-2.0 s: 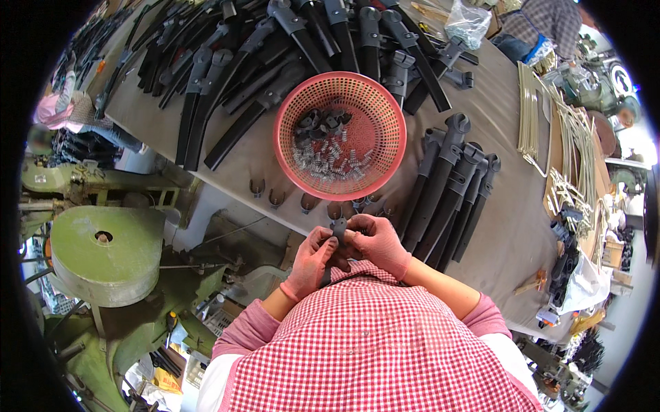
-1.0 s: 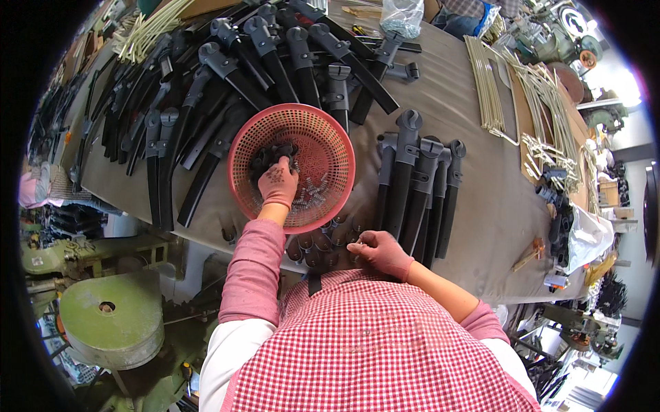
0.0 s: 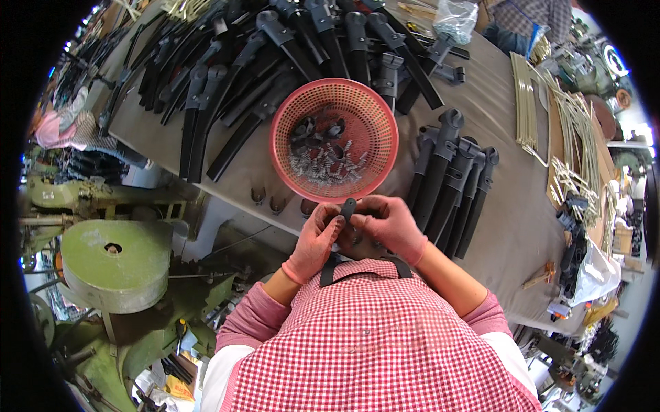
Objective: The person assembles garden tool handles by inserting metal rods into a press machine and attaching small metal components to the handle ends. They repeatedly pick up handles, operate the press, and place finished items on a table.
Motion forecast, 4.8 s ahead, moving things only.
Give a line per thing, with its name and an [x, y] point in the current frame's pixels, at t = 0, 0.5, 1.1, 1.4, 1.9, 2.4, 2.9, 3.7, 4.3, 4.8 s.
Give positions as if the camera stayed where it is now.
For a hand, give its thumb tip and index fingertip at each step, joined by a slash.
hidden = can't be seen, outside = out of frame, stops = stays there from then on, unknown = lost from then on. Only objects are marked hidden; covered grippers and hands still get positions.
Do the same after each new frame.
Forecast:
small grey plastic clip: hidden hidden hidden [324, 148] [336, 146] [340, 152] [342, 174] [294, 221] hidden hidden
small metal spring: hidden hidden hidden hidden [345, 154] [349, 161] [346, 181] hidden hidden hidden
small metal spring: hidden hidden hidden hidden hidden hidden hidden [367, 170] [387, 187] [388, 181]
left hand: [341, 219]/[344, 217] [279, 219]/[277, 212] [327, 149]/[317, 145] [328, 153]/[320, 147] [338, 163]/[340, 152] [334, 162]/[338, 157] [334, 181]/[340, 171] [286, 224]/[291, 220] [296, 204]/[292, 199] [346, 152]/[344, 148]
right hand: [354, 219]/[350, 211] [306, 246]/[308, 237] [360, 177]/[362, 165] [347, 169]/[350, 166] [352, 151]/[347, 157] [355, 159]/[351, 168] [349, 171]/[349, 181] [377, 170]/[366, 167] [392, 186]/[386, 187] [393, 182]/[387, 183]

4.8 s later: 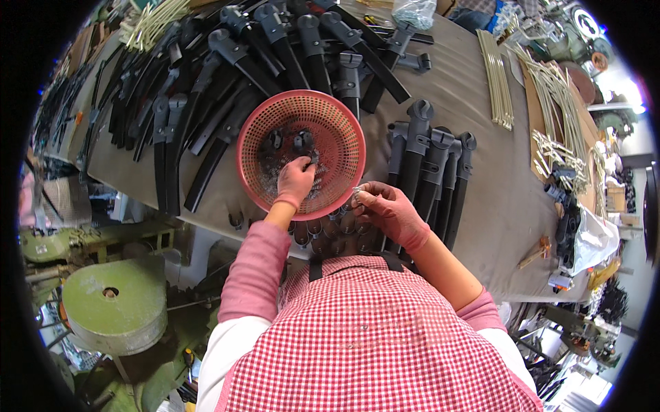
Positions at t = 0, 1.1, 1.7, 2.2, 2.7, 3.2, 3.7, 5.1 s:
black tube handle with grey joint: [432, 175] [432, 175] [432, 175] [432, 175] [432, 175] [432, 175] [432, 175] [450, 194]
small grey plastic clip: [308, 165] [304, 218] [312, 232] [294, 234] [268, 228] hidden hidden hidden
small grey plastic clip: hidden hidden hidden hidden hidden hidden [278, 145] [512, 238]
small metal spring: [358, 191] [323, 214] [323, 222] [317, 225] hidden hidden hidden hidden
small metal spring: hidden hidden hidden hidden hidden [329, 220] [345, 197] hidden
left hand: [316, 163]/[313, 159] [309, 210]/[315, 202] [310, 222]/[316, 215] [303, 225]/[311, 222] [268, 226]/[275, 217] [240, 185]/[239, 185] [276, 163]/[279, 160] [442, 220]/[432, 204]
right hand: [363, 191]/[357, 193] [336, 218]/[331, 207] [331, 227]/[326, 218] [334, 232]/[325, 219] [314, 239]/[305, 227] [338, 221]/[331, 214] [350, 201]/[347, 196] [511, 236]/[510, 231]

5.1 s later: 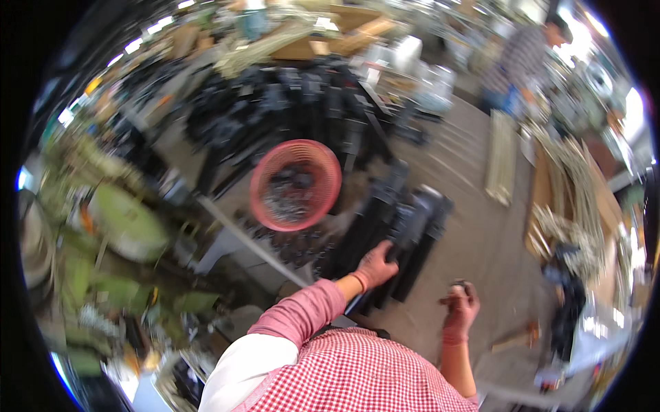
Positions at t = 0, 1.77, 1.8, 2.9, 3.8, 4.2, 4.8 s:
black tube handle with grey joint: [402, 237] [154, 370] [153, 371] [162, 372] [153, 319] [206, 247] [242, 69]
small grey plastic clip: [459, 287] [152, 348] [153, 349] [156, 343] [156, 292] hidden hidden
left hand: [393, 263]/[389, 248] [169, 365]/[151, 359] [167, 366]/[149, 360] [172, 361]/[163, 358] [188, 377]/[184, 368] [210, 324]/[205, 314] [216, 333]/[216, 329]
right hand: [458, 283]/[458, 280] [156, 344]/[156, 341] [155, 344]/[155, 340] [155, 342]/[160, 341] [148, 290]/[156, 289] [207, 260]/[214, 254] [310, 175]/[313, 168]

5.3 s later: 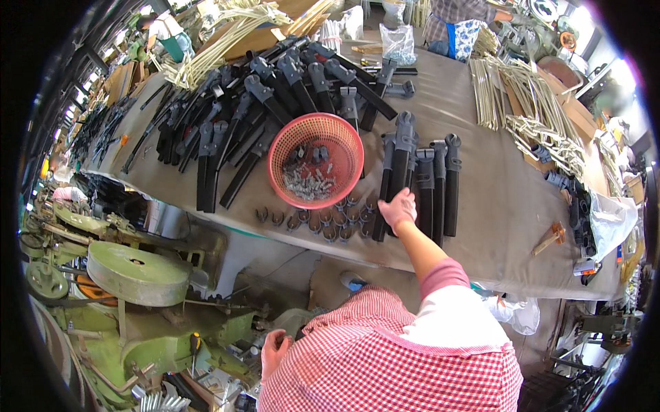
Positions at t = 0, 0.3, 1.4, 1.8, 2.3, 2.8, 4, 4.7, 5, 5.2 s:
black tube handle with grey joint: [399, 170] [400, 165] [226, 303] [252, 353] [257, 395] outside [233, 383] [230, 346] [260, 270] [265, 133]
small grey plastic clip: hidden hidden [361, 250] [242, 339] [234, 387] [221, 398] hidden [217, 331] hidden hidden
left hand: [287, 338]/[282, 332] [287, 330]/[284, 323] [235, 309]/[203, 301] [260, 362]/[226, 354] [265, 398]/[238, 402] [249, 409]/outside [246, 398]/[231, 396] [286, 402]/[272, 393] [284, 336]/[276, 329] [287, 341]/[285, 338]
right hand: [385, 201]/[406, 193] [383, 195]/[391, 194] [356, 253]/[360, 246] [255, 339]/[248, 334] [236, 380]/[238, 374] [220, 393]/[215, 388] [218, 375]/[220, 374] [210, 334]/[212, 325] [257, 288]/[262, 288] [250, 149]/[257, 142]

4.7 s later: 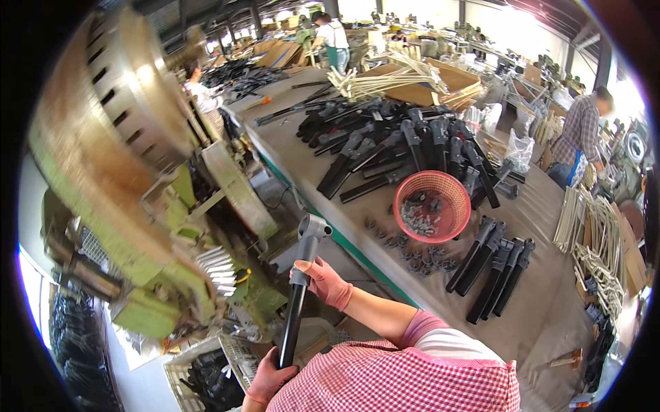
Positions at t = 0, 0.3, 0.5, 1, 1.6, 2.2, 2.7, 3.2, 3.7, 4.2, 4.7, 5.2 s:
black tube handle with grey joint: [298, 288] [363, 252] [413, 167] [428, 101] hidden hidden hidden hidden hidden hidden hidden hidden
black tube handle with grey joint: [502, 279] [502, 279] [502, 279] [502, 279] [518, 281] [396, 254] [342, 266] [315, 269] [293, 324] [265, 354] [237, 351] [240, 354]
small grey plastic clip: hidden hidden hidden hidden hidden hidden hidden [438, 271] [309, 301] [260, 327] [236, 320] [232, 325]
left hand: [299, 366]/[290, 352] [345, 312]/[338, 305] [332, 324]/[330, 322] [339, 327]/[337, 326] [361, 316]/[358, 312] [397, 211]/[400, 211] [339, 236]/[350, 233] [325, 284]/[298, 245] [308, 327]/[275, 302] [277, 350]/[249, 340] [250, 345]/[222, 339] [253, 346]/[228, 345]
right hand: [297, 265]/[296, 264] [352, 264]/[355, 266] [404, 170]/[409, 169] [492, 252]/[502, 250] [509, 306]/[520, 303] [413, 279]/[409, 273] [439, 271]/[446, 273] [432, 277]/[435, 277] [321, 306]/[313, 297] [272, 321]/[271, 319] [245, 317]/[238, 312] [242, 320]/[235, 316]

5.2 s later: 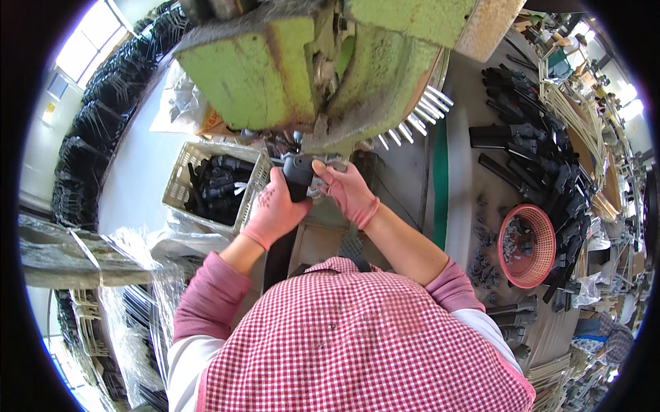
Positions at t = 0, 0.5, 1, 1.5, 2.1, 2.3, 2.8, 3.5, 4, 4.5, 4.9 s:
black tube handle with grey joint: [290, 201] [287, 206] [284, 213] [302, 218] [488, 204] [500, 192] [587, 147] hidden hidden hidden hidden
black tube handle with grey joint: [507, 361] [507, 361] [507, 361] [507, 361] [507, 361] [507, 361] [507, 361] [500, 361] [512, 254] [480, 212] [459, 194]
small grey plastic clip: [305, 164] [311, 169] [316, 171] [322, 177] hidden hidden hidden hidden hidden hidden hidden
small grey plastic clip: hidden hidden hidden hidden hidden hidden hidden hidden hidden [464, 276] [471, 224]
left hand: [307, 201]/[282, 179] [309, 205]/[289, 185] [311, 203]/[291, 184] [315, 216]/[313, 192] [405, 258]/[399, 240] [417, 252]/[415, 229] [377, 252]/[370, 247] [390, 256]/[391, 246] [518, 205]/[513, 210] [472, 202]/[470, 194] [440, 204]/[443, 164]
right hand: [322, 168]/[316, 157] [322, 168]/[322, 168] [333, 174]/[332, 170] [339, 180]/[318, 163] [483, 180]/[477, 181] [468, 194]/[470, 194] [556, 184]/[558, 183] [464, 362]/[464, 371] [443, 297]/[459, 284] [460, 277]/[467, 281] [472, 242]/[469, 230]

